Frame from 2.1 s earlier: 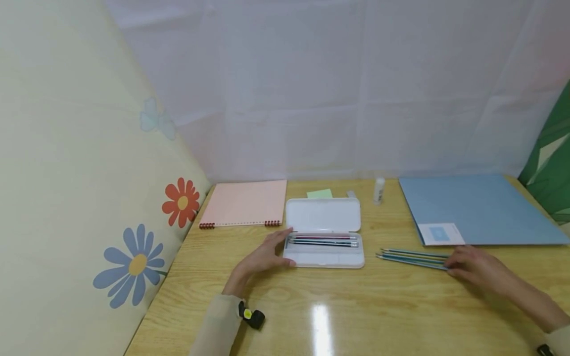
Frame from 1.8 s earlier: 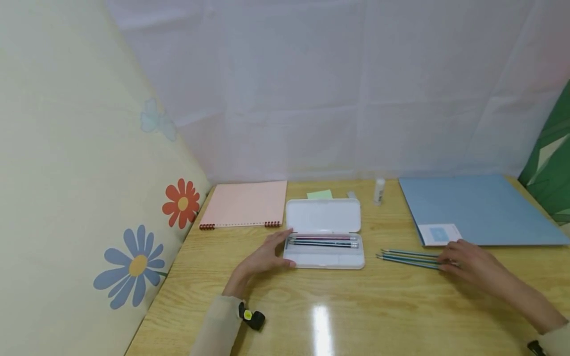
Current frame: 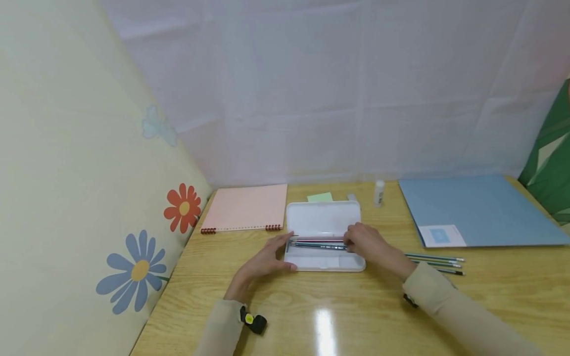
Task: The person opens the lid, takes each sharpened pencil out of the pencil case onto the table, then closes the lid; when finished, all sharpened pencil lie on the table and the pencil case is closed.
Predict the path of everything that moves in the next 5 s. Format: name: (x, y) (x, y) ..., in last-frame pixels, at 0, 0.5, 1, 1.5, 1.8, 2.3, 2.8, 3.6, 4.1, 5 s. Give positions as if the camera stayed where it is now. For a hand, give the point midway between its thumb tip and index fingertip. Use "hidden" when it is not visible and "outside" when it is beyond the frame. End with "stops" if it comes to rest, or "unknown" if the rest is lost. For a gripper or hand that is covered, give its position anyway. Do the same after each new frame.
teal pencil: (324, 245) (324, 244) (325, 239) (375, 238) (406, 253) (419, 272) (420, 267) hidden hidden hidden
right hand: (327, 247) (327, 247) (332, 240) (382, 244) (411, 257) (430, 273) (429, 270) (340, 243) (326, 246) (325, 246)

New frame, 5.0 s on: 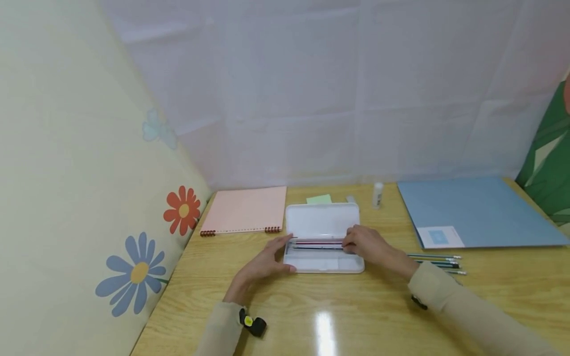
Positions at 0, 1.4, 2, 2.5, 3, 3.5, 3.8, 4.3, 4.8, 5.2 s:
dark blue striped pencil: (324, 248) (407, 256) (418, 270) stops
right hand: (325, 248) (407, 262) (423, 274) (426, 274) (417, 268) (351, 246) (329, 247) stops

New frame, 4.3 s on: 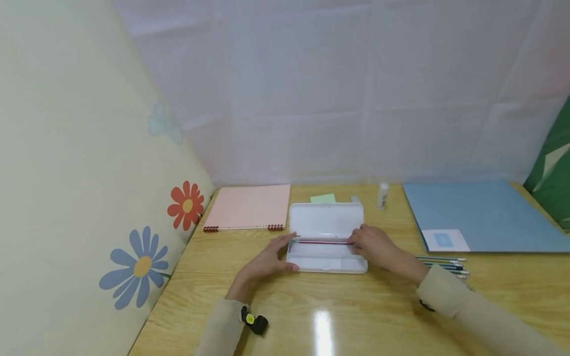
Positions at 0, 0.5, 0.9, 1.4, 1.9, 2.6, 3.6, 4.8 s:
red striped pencil: (328, 243) (328, 244) (328, 246) (327, 247) (342, 245) (404, 254) (424, 275) hidden
right hand: (330, 246) (332, 248) (331, 248) (331, 247) (347, 243) (404, 257) (431, 278) (333, 251)

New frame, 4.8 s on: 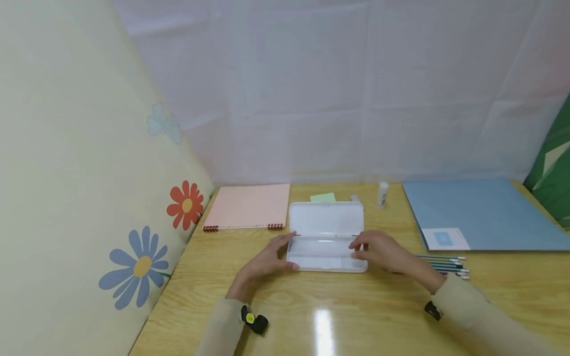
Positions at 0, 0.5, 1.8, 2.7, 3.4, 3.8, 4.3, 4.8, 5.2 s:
yellow pencil: hidden hidden (334, 248) (422, 257) (424, 259) (423, 259) (423, 259) (423, 259) hidden
right hand: (333, 251) (327, 251) (338, 245) (425, 258) (428, 263) (427, 264) (401, 233) (351, 198) (339, 199)

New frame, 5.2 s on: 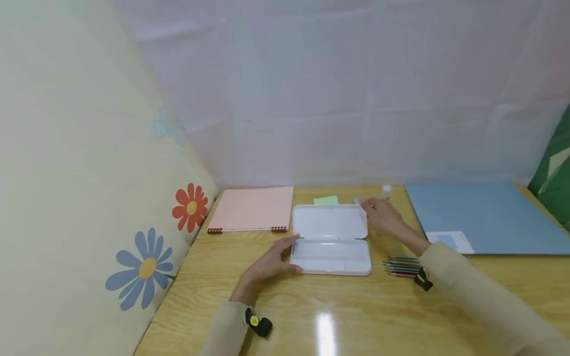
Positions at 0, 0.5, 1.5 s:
right hand: (343, 201) (343, 205) (336, 250)

